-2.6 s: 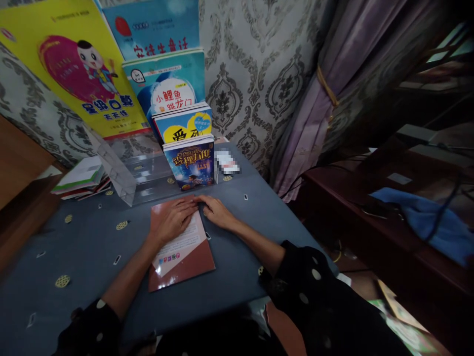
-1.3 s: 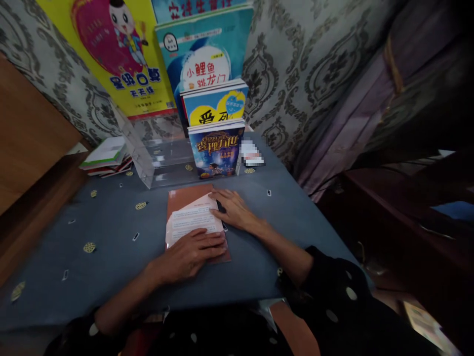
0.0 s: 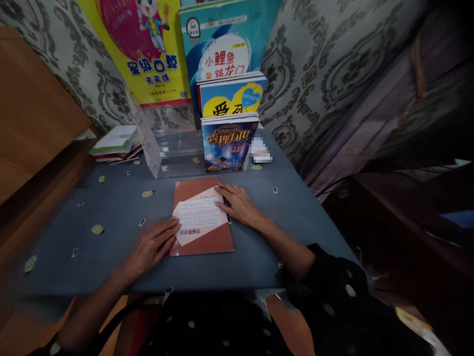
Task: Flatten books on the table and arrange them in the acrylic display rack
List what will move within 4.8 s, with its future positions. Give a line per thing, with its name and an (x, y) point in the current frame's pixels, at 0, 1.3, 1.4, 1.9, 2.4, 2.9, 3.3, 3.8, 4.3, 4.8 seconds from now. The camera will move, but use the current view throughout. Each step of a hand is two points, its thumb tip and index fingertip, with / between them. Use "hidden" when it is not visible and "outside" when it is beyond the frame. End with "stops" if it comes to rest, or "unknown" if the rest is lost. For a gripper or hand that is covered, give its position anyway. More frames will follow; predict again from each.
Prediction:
reddish-brown picture book with cartoon cover: (201, 215) (201, 215) (201, 215) (201, 215) (201, 215) (201, 215) (200, 218) (184, 224) (178, 218) (179, 218)
left hand: (172, 239)/(183, 225) (181, 196)/(181, 185) (183, 195)/(183, 184) (201, 191)/(204, 182) (214, 189)/(219, 180) (219, 195)/(225, 188) (218, 206)/(227, 200) (196, 206)/(198, 195) (199, 205)/(202, 193) (217, 206)/(222, 195)
right hand: (217, 202)/(213, 188) (200, 207)/(200, 192) (199, 207)/(199, 192) (202, 210)/(199, 196) (208, 259)/(201, 231) (227, 251)/(222, 254) (228, 251)/(226, 257) (229, 224)/(228, 227) (221, 200)/(217, 201) (227, 197)/(221, 196)

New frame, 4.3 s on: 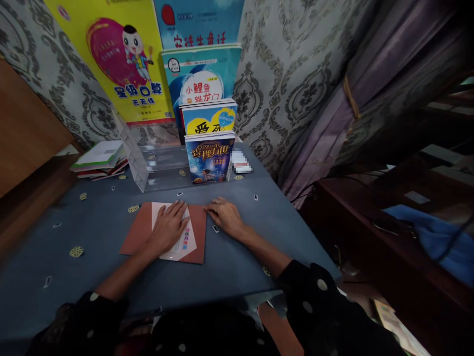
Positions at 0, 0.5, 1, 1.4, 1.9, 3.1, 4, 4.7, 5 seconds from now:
reddish-brown picture book with cartoon cover: (166, 231) (167, 231) (167, 231) (167, 231) (165, 231) (132, 247) (181, 245) (183, 239) (183, 239)
left hand: (187, 217)/(189, 204) (204, 216)/(208, 205) (204, 219)/(209, 211) (201, 241)/(209, 228) (195, 282)/(207, 261) (163, 250)/(181, 247) (164, 213)/(169, 203) (191, 214)/(192, 202) (203, 212)/(206, 201)
right hand: (208, 210)/(204, 211) (213, 207)/(208, 207) (211, 208)/(200, 202) (209, 211)/(199, 206) (205, 218)/(197, 213) (213, 241)/(205, 241) (204, 200)/(205, 201) (211, 198)/(203, 195) (211, 198)/(203, 195)

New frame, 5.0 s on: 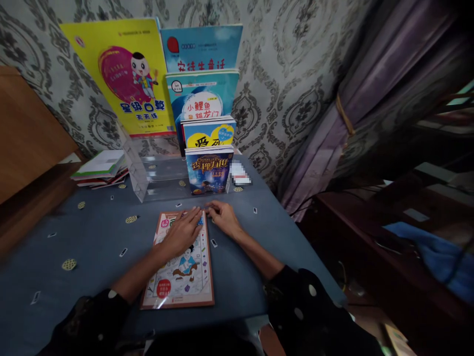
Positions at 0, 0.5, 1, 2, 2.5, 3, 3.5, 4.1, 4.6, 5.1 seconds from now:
left hand: (201, 225)/(204, 213) (203, 224)/(207, 212) (202, 227)/(208, 219) (200, 292)/(223, 283) (169, 225)/(175, 213) (163, 221)/(173, 211) (164, 223)/(173, 212) (160, 224)/(165, 212) (155, 234)/(151, 225) (165, 242)/(160, 229)
right hand: (209, 210)/(201, 206) (210, 207)/(202, 206) (207, 209)/(201, 207) (203, 215)/(198, 212) (200, 220)/(196, 213) (158, 256)/(159, 233) (153, 329)/(141, 296) (190, 270)/(190, 242) stops

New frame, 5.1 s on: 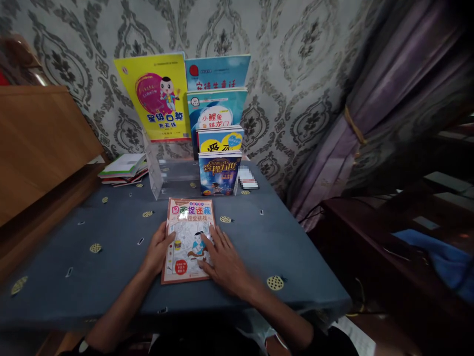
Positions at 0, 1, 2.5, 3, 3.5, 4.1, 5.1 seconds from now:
reddish-brown picture book with cartoon cover: (189, 239) (192, 234) hidden (183, 206) (170, 172) (150, 112) (163, 126)
right hand: (200, 262)/(200, 235) (212, 249)/(210, 235) unknown

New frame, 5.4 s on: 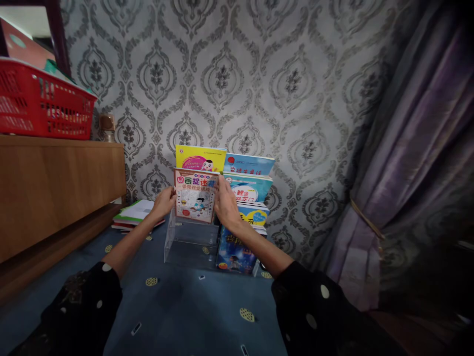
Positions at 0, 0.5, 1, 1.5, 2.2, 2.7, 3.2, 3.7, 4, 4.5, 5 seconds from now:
thin white booklet: (139, 210) (139, 210) (139, 210) (139, 210) (139, 210) (139, 210) (139, 210) (139, 210) (147, 204) (147, 206) (140, 222)
left hand: (175, 195)/(176, 196) (177, 191)/(177, 197) (176, 193)/(177, 198) (176, 194)/(176, 200) (178, 197)/(177, 202) (177, 198)/(177, 202) (159, 221)/(160, 218) (145, 218)/(144, 217) (151, 214)/(150, 210) (150, 218)/(150, 213) (136, 238)/(142, 236)
right hand: (216, 193)/(216, 171) (208, 229)/(193, 219) (207, 277)/(193, 273) (204, 300)/(195, 292) (205, 301)/(197, 302) (205, 301)/(198, 302) (206, 300)/(196, 305) stops

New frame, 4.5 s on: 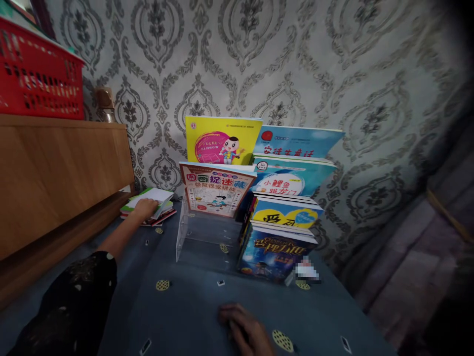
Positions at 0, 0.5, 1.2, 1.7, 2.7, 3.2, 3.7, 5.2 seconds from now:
thin white booklet: (152, 199) (142, 223) outside outside outside outside stops
left hand: (159, 210)/(158, 204) (142, 235)/(150, 232) (153, 273)/(154, 255) (182, 308)/(185, 282) (220, 327)/(225, 314) (218, 324)/(224, 309) (219, 323)/(220, 309) (231, 330)/(228, 308)
right hand: (230, 319)/(218, 327) (227, 319)/(216, 325) (227, 323)/(213, 327) (227, 325)/(211, 321) (232, 343)/(221, 313) (239, 332)/(238, 299) (241, 327)/(238, 299) (246, 329)/(241, 306)

